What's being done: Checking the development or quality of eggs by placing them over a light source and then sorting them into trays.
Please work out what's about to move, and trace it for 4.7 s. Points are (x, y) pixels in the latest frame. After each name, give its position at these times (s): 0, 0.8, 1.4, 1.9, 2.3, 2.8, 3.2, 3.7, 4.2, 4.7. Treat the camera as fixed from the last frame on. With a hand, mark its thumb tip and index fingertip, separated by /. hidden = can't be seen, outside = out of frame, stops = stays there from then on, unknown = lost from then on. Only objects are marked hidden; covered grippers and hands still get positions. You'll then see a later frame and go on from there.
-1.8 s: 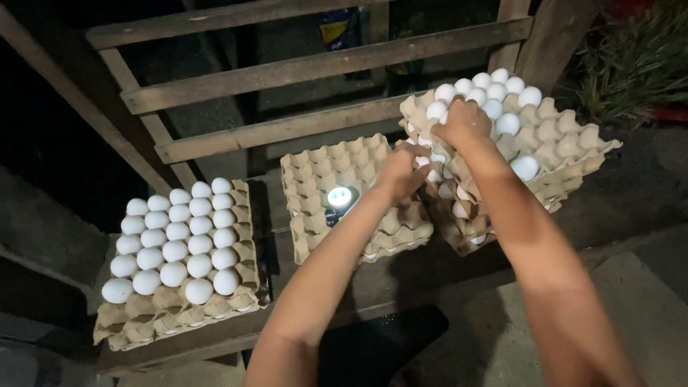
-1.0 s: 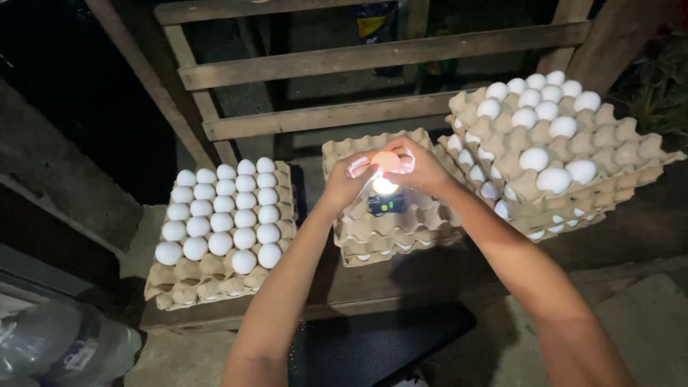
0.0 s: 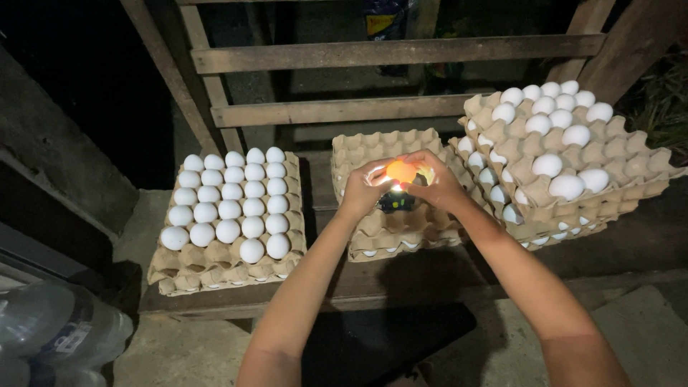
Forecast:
white egg: (401, 171) (399, 170) (311, 179) (233, 241) (235, 246) (234, 246) (236, 243) (237, 250) stops
white egg: (539, 124) (539, 124) (539, 124) (539, 124) (539, 124) (539, 124) (539, 124) (539, 124) (539, 124) (558, 115)
left hand: (396, 183)/(394, 160) (394, 182)/(393, 158) (300, 194)/(299, 170) (225, 254)/(218, 239) (225, 257)/(220, 242) (227, 255)/(218, 240) (232, 255)/(219, 237) (229, 222)/(217, 211) (321, 191)/(308, 185) (469, 160)/(473, 150)
right hand: (402, 188)/(404, 164) (400, 186)/(403, 162) (311, 197)/(315, 170) (227, 256)/(217, 233) (232, 259)/(212, 241) (234, 255)/(209, 235) (238, 252)/(216, 235) (307, 186)/(298, 165) (445, 125)/(443, 109) (553, 119)/(560, 103)

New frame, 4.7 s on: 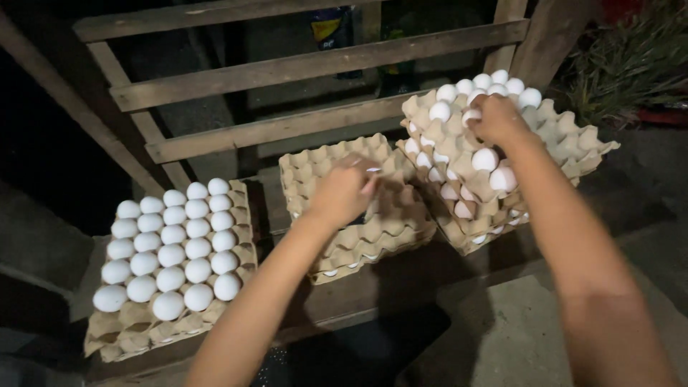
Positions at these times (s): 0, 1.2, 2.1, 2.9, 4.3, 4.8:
white egg: (472, 117) (462, 123) (390, 129) (321, 185) stops
left hand: (373, 182)/(377, 170) (464, 142)/(456, 110) (378, 126)/(384, 118) (323, 195)/(318, 173) (322, 201)/(317, 177) (324, 202)/(319, 179)
right hand: (467, 122)/(471, 105) (475, 126)/(457, 105) (389, 145)/(380, 115) (328, 200)/(319, 174) (328, 204)/(320, 176) (326, 196)/(321, 177)

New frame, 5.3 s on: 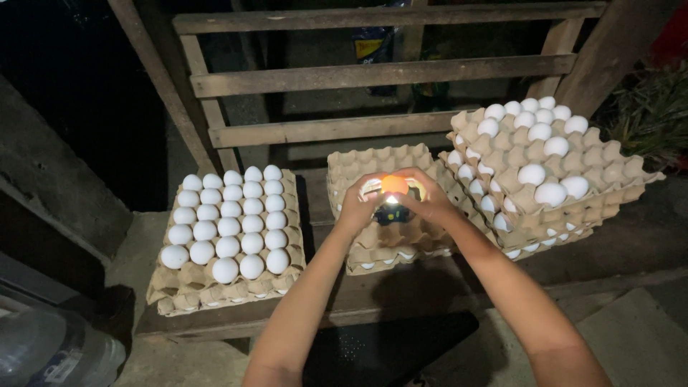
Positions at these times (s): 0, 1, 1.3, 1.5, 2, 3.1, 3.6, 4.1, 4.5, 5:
white egg: (393, 185) (216, 250) (189, 273) (187, 281) (189, 283) (185, 278) stops
left hand: (389, 194)/(386, 176) (213, 262)/(214, 239) (187, 284)/(186, 265) (184, 290)/(181, 273) (187, 292)/(181, 277) (229, 293)/(209, 267) (262, 288)/(253, 265) (274, 284)/(275, 256) stops
right hand: (396, 198)/(394, 174) (228, 260)/(227, 240) (191, 290)/(176, 266) (190, 293)/(173, 274) (192, 292)/(176, 276) (285, 293)/(282, 278) (345, 281)/(346, 271) (363, 282)/(362, 272) (362, 282)/(362, 272) (331, 290)/(330, 279)

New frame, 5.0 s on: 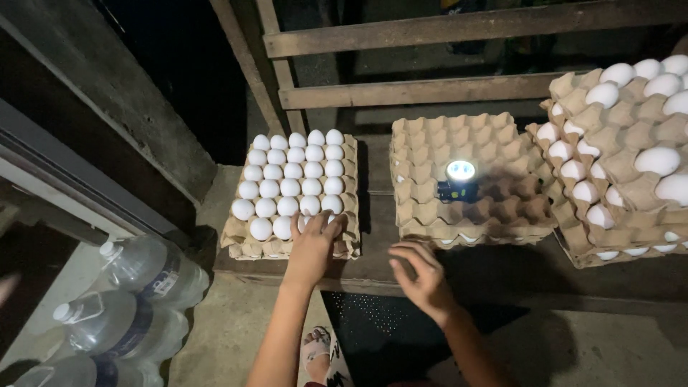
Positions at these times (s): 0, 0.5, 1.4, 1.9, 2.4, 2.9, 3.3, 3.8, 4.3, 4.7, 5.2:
left hand: (339, 241)/(342, 215) (340, 242)/(330, 223) (337, 245)/(324, 223) (329, 249)/(305, 213) (309, 242)/(316, 216) (313, 239)/(316, 215) (322, 235)/(308, 213) (306, 237)/(301, 225) (306, 242)/(299, 223) (299, 241)/(286, 213) (298, 239)/(280, 217)
right hand: (394, 260)/(394, 250) (343, 236)/(345, 215) (333, 236)/(331, 215) (331, 238)/(327, 218) (331, 237)/(331, 214) (331, 240)/(332, 212) (321, 235)/(319, 209) (314, 242)/(307, 218) (316, 244)/(313, 219) (313, 245)/(312, 220) (303, 248)/(294, 210)

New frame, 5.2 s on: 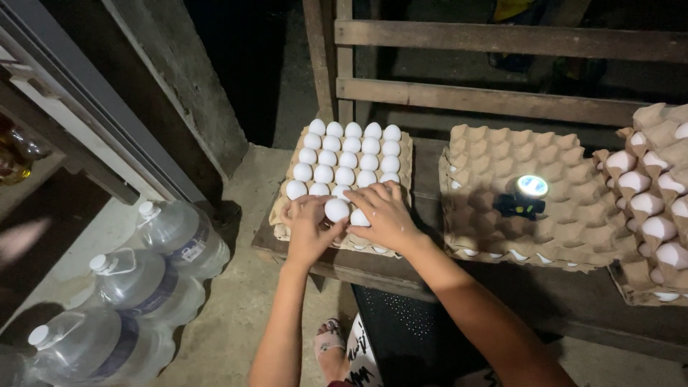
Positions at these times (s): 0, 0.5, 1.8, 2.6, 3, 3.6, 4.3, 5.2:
white egg: hidden (315, 208) (315, 209) hidden hidden (342, 218) stops
left hand: (346, 224)/(331, 199) (319, 205)/(317, 192) (323, 223)/(312, 195) (334, 223)/(342, 205) (346, 224)/(344, 201) (504, 242)/(509, 225) outside (632, 141)/(663, 110)
right hand: (349, 233)/(346, 194) (342, 213)/(337, 188) (342, 224)/(326, 205) (410, 213)/(410, 191) (457, 227)/(464, 208) (675, 159)/(684, 147) (686, 137)/outside (687, 120)/outside

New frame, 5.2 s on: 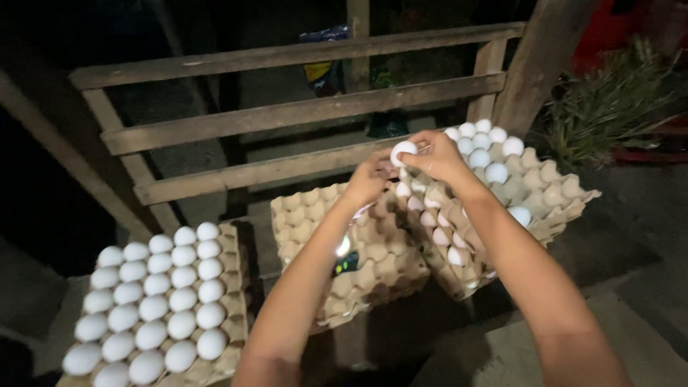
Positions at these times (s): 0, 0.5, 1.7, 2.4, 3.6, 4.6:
white egg: (404, 154) (331, 217) (331, 231) stops
left hand: (385, 178)/(393, 150) (327, 229)/(324, 209) (327, 244)/(324, 224) (327, 244)/(324, 221) (330, 244)/(323, 221) (328, 240)/(326, 213)
right hand: (401, 158)/(406, 146) (338, 228)/(332, 205) (339, 244)/(334, 218) (337, 245)/(334, 218) (338, 246)/(335, 219) (332, 242)/(333, 214)

